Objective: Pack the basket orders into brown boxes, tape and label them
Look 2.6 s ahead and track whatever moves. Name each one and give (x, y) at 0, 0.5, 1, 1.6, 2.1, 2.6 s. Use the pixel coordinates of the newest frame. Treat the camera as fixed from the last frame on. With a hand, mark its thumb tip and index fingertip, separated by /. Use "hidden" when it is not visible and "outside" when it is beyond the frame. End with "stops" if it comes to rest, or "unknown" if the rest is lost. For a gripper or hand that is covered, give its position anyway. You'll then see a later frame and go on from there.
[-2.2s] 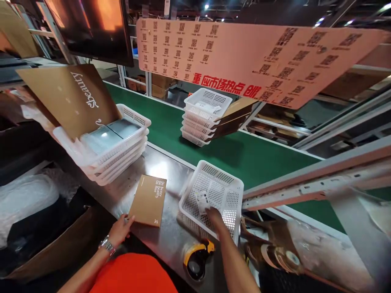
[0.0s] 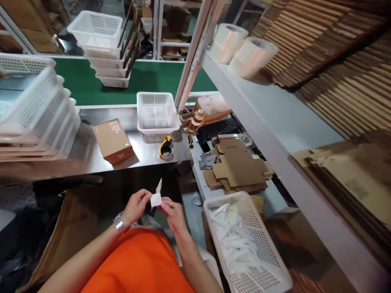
white shipping label: (156, 196) (138, 185) (157, 184) (117, 136) (114, 136) (110, 132)
left hand: (155, 194)/(152, 201) (130, 184)/(129, 187) (149, 182)/(153, 184) (110, 165)/(110, 168) (87, 164)/(85, 166) (85, 159)/(84, 160)

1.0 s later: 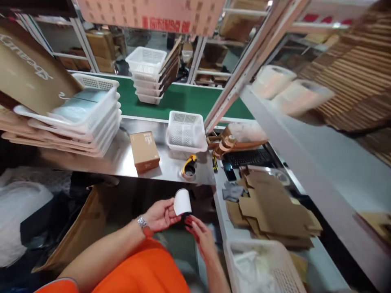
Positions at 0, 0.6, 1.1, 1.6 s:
white shipping label: (182, 202) (152, 147) (145, 145) (143, 141)
left hand: (174, 198)/(178, 201) (140, 172)/(141, 175) (121, 166)/(120, 168) (119, 161)/(119, 161)
right hand: (194, 222)/(191, 218) (146, 152)/(151, 157) (149, 149)/(151, 151) (136, 143)/(138, 138)

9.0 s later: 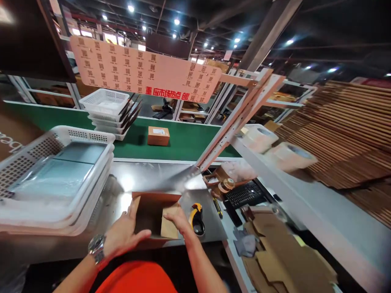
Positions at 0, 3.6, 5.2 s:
yellow tape dispenser: (197, 220) (165, 218) hidden
larger brown cardboard box: (156, 215) (157, 223) (162, 198)
right hand: (164, 214)/(169, 203) (170, 225)/(169, 217) unknown

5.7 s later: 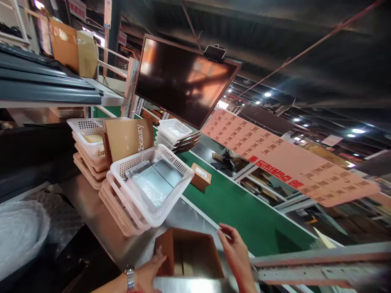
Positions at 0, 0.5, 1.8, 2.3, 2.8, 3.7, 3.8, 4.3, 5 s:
bubble wrap pouch: (150, 186) (142, 180) (152, 239) (149, 291) outside (186, 285) (184, 288) (181, 282) (177, 280)
light blue product box: (153, 183) (153, 183) (148, 185) (216, 232) (182, 260) (184, 259) (184, 260) (183, 258) (178, 258)
light blue product box: (169, 172) (169, 172) (169, 172) (169, 172) (169, 172) (170, 166) (169, 167) (219, 239) (183, 249)
left hand: outside/(169, 258) (143, 270)/(150, 244) (129, 232)/(147, 228) (135, 279)/(142, 276) outside (168, 292)/(172, 283) (165, 290)/(171, 281) (164, 279)/(172, 280) (163, 282)/(167, 284)
right hand: (219, 229)/(219, 228) (154, 181)/(158, 184) (151, 190)/(162, 173) (232, 247)/(229, 225) (190, 267)/(187, 258) (175, 169)/(176, 165) (175, 168)/(177, 159) (237, 257)/(230, 226) (192, 251)/(187, 244)

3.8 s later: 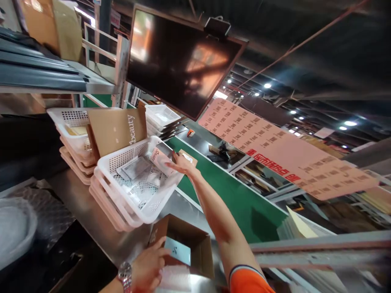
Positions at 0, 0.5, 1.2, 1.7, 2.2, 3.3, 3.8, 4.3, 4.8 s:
bubble wrap pouch: (176, 279) (171, 274) (168, 271) (173, 257) (168, 238) (142, 275) (154, 282) outside (183, 277)
light blue product box: (162, 160) (212, 233) (176, 241) stops
small white bottle: hidden hidden hidden hidden hidden (133, 190) (174, 260) outside outside
left hand: (157, 281)/(163, 272) (156, 271)/(164, 272) (155, 274)/(159, 276) (166, 260)/(164, 261) (166, 236)/(165, 236) (144, 247)/(135, 261) (167, 253)/(156, 267) (201, 273)/(190, 292) outside
right hand: (169, 162)/(171, 151) (229, 250)/(223, 220) (185, 242)/(181, 235) (193, 227)/(190, 221) (180, 259)/(183, 258) (132, 198)/(132, 189) (156, 274)/(170, 266) outside outside

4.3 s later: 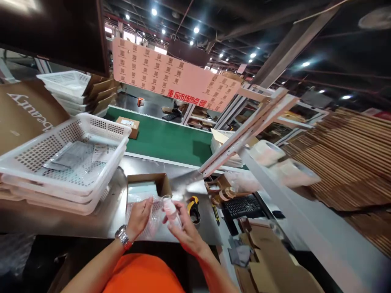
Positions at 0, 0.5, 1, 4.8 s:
bubble wrap pouch: (150, 218) (149, 209) (159, 223) hidden
small white bottle: (170, 209) (171, 215) (162, 212) hidden
left hand: (152, 197)/(152, 213) (164, 207)/(160, 217) (161, 197)/(157, 212) (142, 207)/(140, 208)
right hand: (169, 225)/(169, 205) (167, 220)/(163, 212) (163, 210)/(160, 208) unknown

